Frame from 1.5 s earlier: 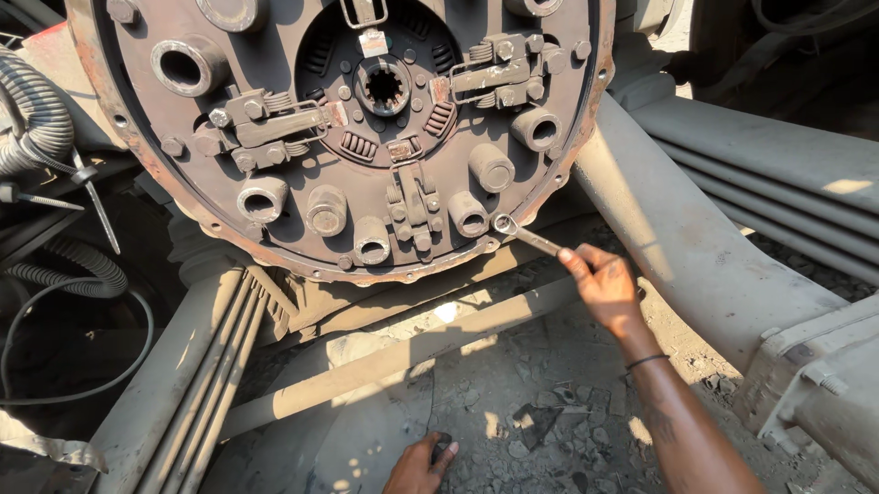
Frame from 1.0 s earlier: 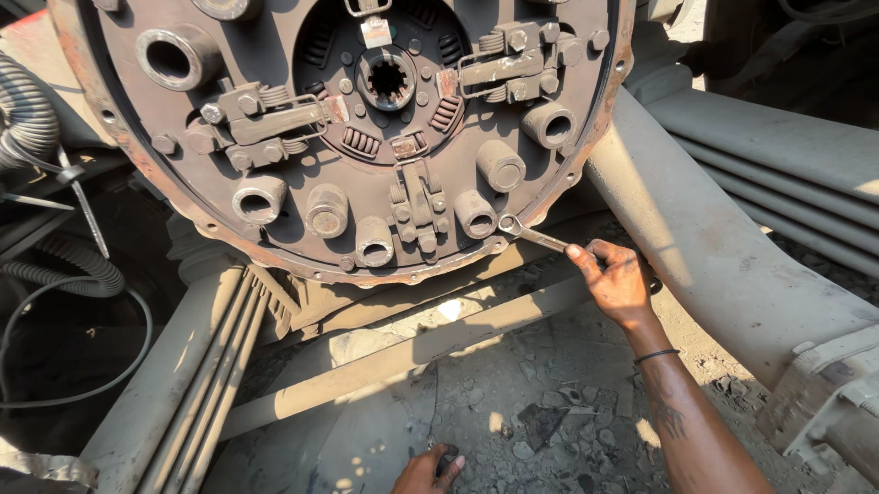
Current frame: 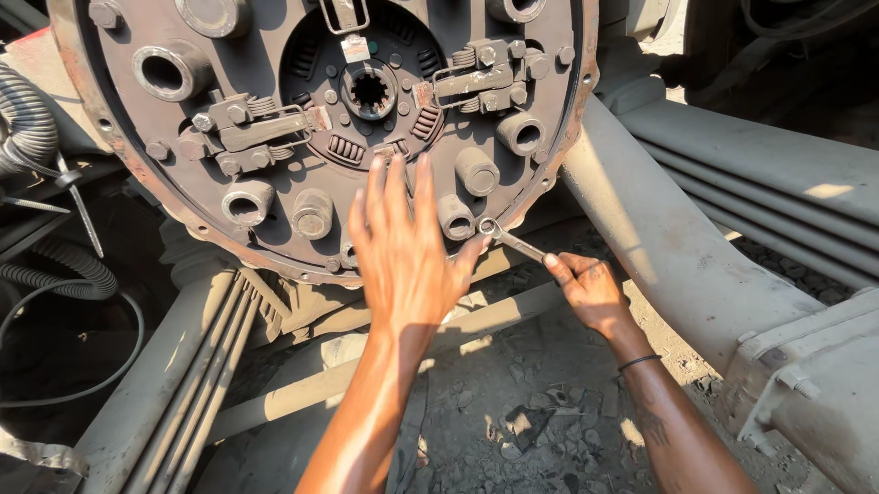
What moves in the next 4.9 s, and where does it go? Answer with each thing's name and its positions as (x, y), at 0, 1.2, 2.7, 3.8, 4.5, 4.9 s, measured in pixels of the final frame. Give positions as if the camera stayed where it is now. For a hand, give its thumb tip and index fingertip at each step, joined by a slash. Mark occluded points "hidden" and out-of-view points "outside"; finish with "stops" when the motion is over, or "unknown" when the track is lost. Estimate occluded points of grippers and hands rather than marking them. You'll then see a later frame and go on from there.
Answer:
metal double-ended ring wrench: (552, 261) (474, 301) (511, 299) (510, 311) (435, 328) (431, 286)
left hand: (481, 243)/(419, 167) (487, 230)/(428, 146) (494, 229)/(433, 143) (476, 221)/(430, 152) (334, 303)/(305, 286) (340, 261)/(332, 248)
right hand: (550, 260)/(569, 281) (485, 293)/(472, 331) (529, 296)/(518, 317) (485, 346)/(508, 360) (454, 345)/(466, 352) (444, 295)/(462, 294)

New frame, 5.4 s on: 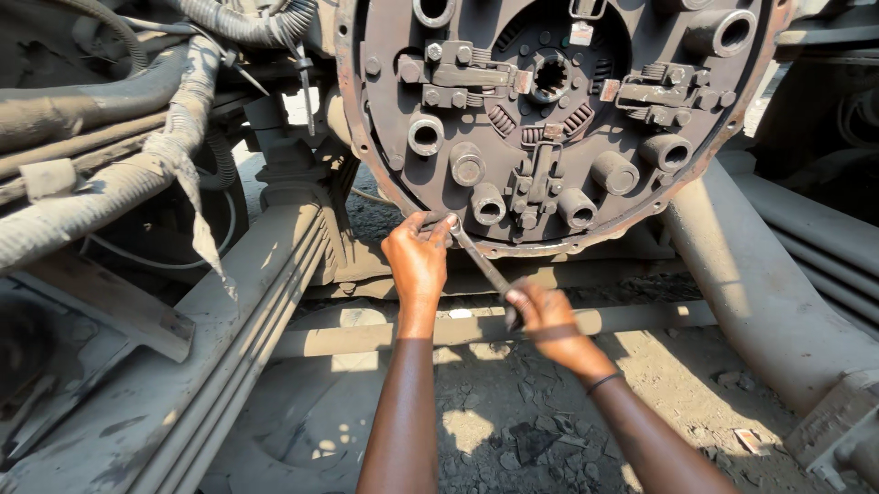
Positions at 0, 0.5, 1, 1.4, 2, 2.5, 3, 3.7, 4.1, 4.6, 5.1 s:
metal double-ended ring wrench: (492, 273) (460, 294) (520, 263) (364, 320) (509, 268) (518, 257) (484, 287) (523, 251) (427, 293) (513, 261) (465, 292)
right hand: (504, 288)/(504, 300) (457, 309)/(452, 313) (537, 268)/(541, 260) (354, 352)/(357, 358) (523, 271)/(531, 274) (531, 256)/(542, 257) (483, 280)/(479, 294) (531, 255)/(538, 251) (420, 312)/(404, 289) (516, 266)/(522, 266) (472, 301)/(468, 295)

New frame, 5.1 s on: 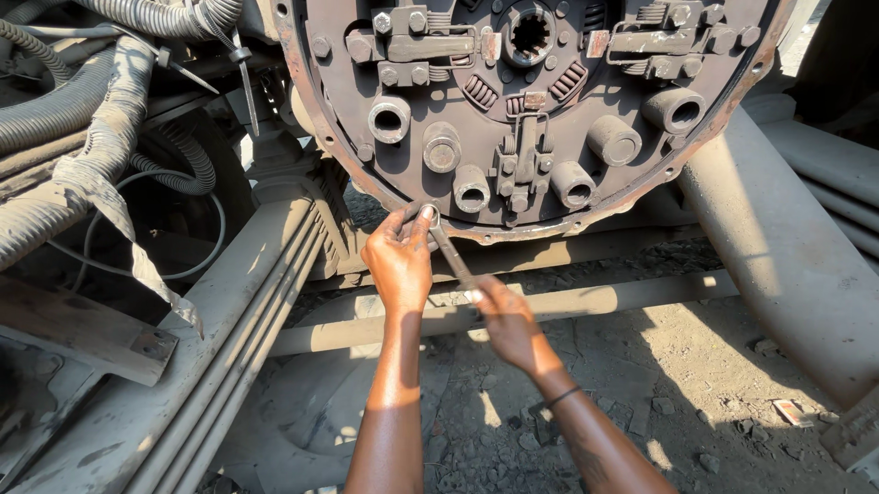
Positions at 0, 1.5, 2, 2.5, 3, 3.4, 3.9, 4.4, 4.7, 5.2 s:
metal double-ended ring wrench: (466, 279) (407, 301) (497, 255) (428, 278) (437, 287) (490, 267) (464, 256) (381, 255) (421, 291) (513, 247)
left hand: (429, 210)/(421, 205) (442, 213)/(425, 208) (431, 210)/(423, 203) (434, 207)/(421, 210) (434, 209)/(425, 205) (425, 210)/(422, 207) (431, 209)/(422, 210) (381, 207)/(373, 204) (360, 209)/(353, 208) (431, 213)/(411, 212)
right hand: (472, 288)/(470, 281) (416, 285)/(414, 277) (490, 247)/(496, 244) (416, 259)/(407, 258) (429, 290)/(424, 285) (489, 263)/(489, 269) (473, 267)/(467, 251) (384, 246)/(376, 237) (417, 280)/(409, 276) (483, 236)/(491, 238)

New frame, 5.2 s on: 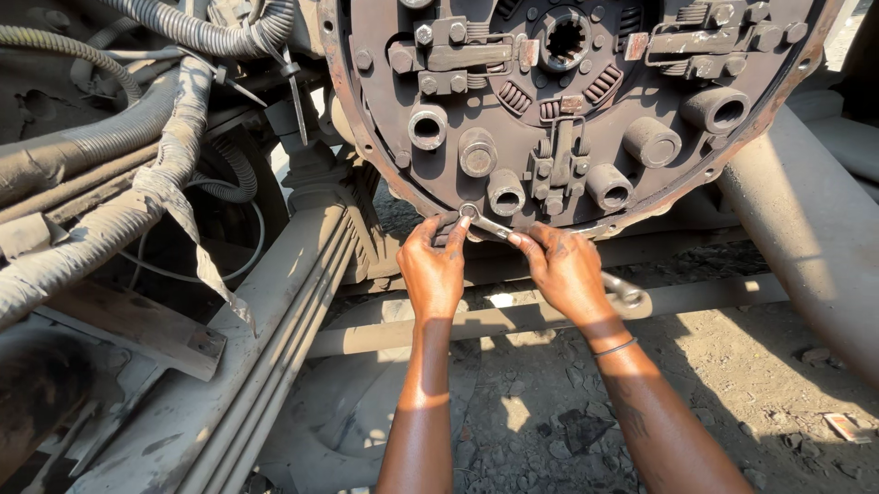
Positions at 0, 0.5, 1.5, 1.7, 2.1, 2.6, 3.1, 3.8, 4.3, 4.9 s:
metal double-ended ring wrench: (545, 251) (384, 247) (373, 225) (420, 266) (538, 259) (390, 249) (497, 354) (548, 248) (532, 257) (499, 288)
left hand: (464, 218)/(444, 217) (353, 200)/(344, 196) (346, 213)/(340, 211) (337, 215)/(332, 213) (368, 217)/(363, 217) (385, 218)/(373, 217) (472, 221)/(454, 207) (454, 213)/(445, 219) (465, 211)/(454, 220) (451, 219)/(435, 216)
right hand: (515, 241)/(522, 243) (400, 241)/(383, 240) (397, 225)/(377, 215) (418, 269)/(401, 267) (518, 244)/(522, 242) (399, 235)/(389, 236) (492, 340)/(484, 334) (517, 236)/(520, 228) (509, 245)/(512, 243) (491, 282)/(482, 282)

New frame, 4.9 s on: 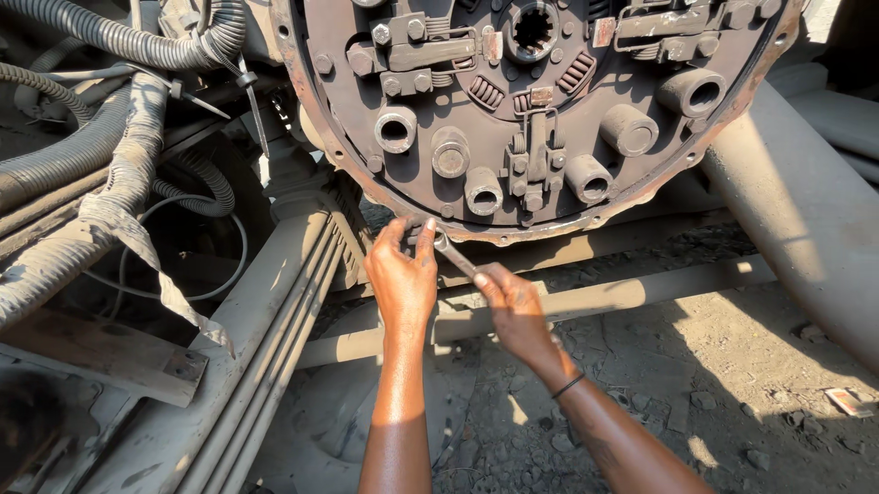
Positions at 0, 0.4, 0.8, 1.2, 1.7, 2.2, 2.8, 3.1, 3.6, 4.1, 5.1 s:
metal double-ended ring wrench: (488, 285) (539, 233) (515, 259) (492, 281) (475, 284) (493, 272) (509, 257) (518, 243) (416, 296) (516, 236) (502, 248)
left hand: (432, 220)/(416, 218) (446, 212)/(436, 213) (448, 212)/(435, 214) (453, 208)/(439, 211) (458, 210)/(437, 209) (453, 207)/(445, 218) (454, 211)/(446, 215) (446, 213)/(442, 217) (446, 216)/(429, 217) (444, 213)/(443, 216) (447, 210)/(434, 217)
right hand: (479, 280)/(470, 281) (511, 232)/(520, 230) (508, 262)/(523, 269) (489, 283)/(490, 311) (477, 286)/(475, 324) (490, 272)/(496, 306) (524, 271)/(539, 308) (529, 256)/(547, 268) (408, 304)/(389, 328) (533, 250)/(559, 269) (511, 255)/(541, 293)

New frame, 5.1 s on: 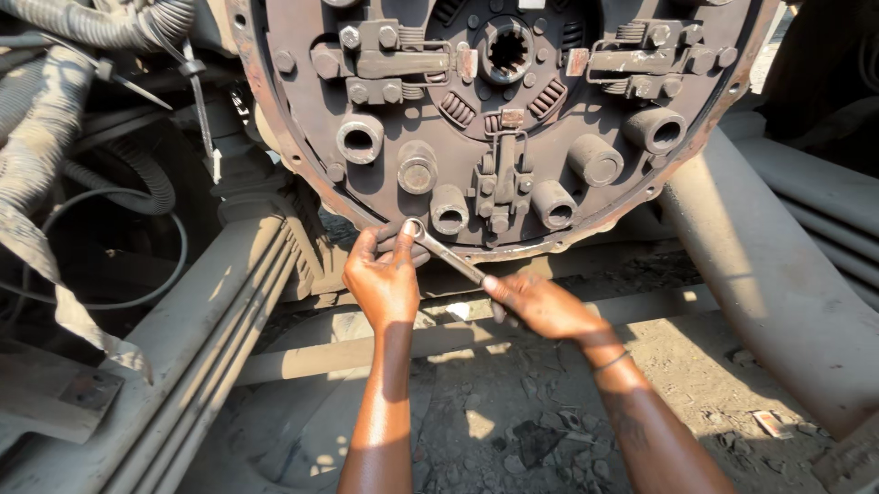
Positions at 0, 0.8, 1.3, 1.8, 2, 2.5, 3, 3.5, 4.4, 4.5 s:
metal double-ended ring wrench: (464, 268) (455, 296) (446, 296) (477, 272) (486, 279) (432, 300) (436, 328) (506, 270) (506, 257) (489, 270)
left hand: (410, 225)/(396, 231) (413, 230)/(402, 236) (404, 231)/(396, 233) (415, 228)/(407, 233) (398, 284)/(378, 286) (393, 369)/(368, 332) (397, 356)/(365, 324) stops
right hand: (473, 275)/(501, 315) (468, 298)/(463, 307) (441, 297)/(463, 333) (494, 285)/(514, 312) (498, 315)/(512, 322) (399, 315)/(393, 335) (432, 349)/(441, 373) (526, 281)/(562, 304) (527, 269)/(557, 302) (507, 283)/(525, 322)

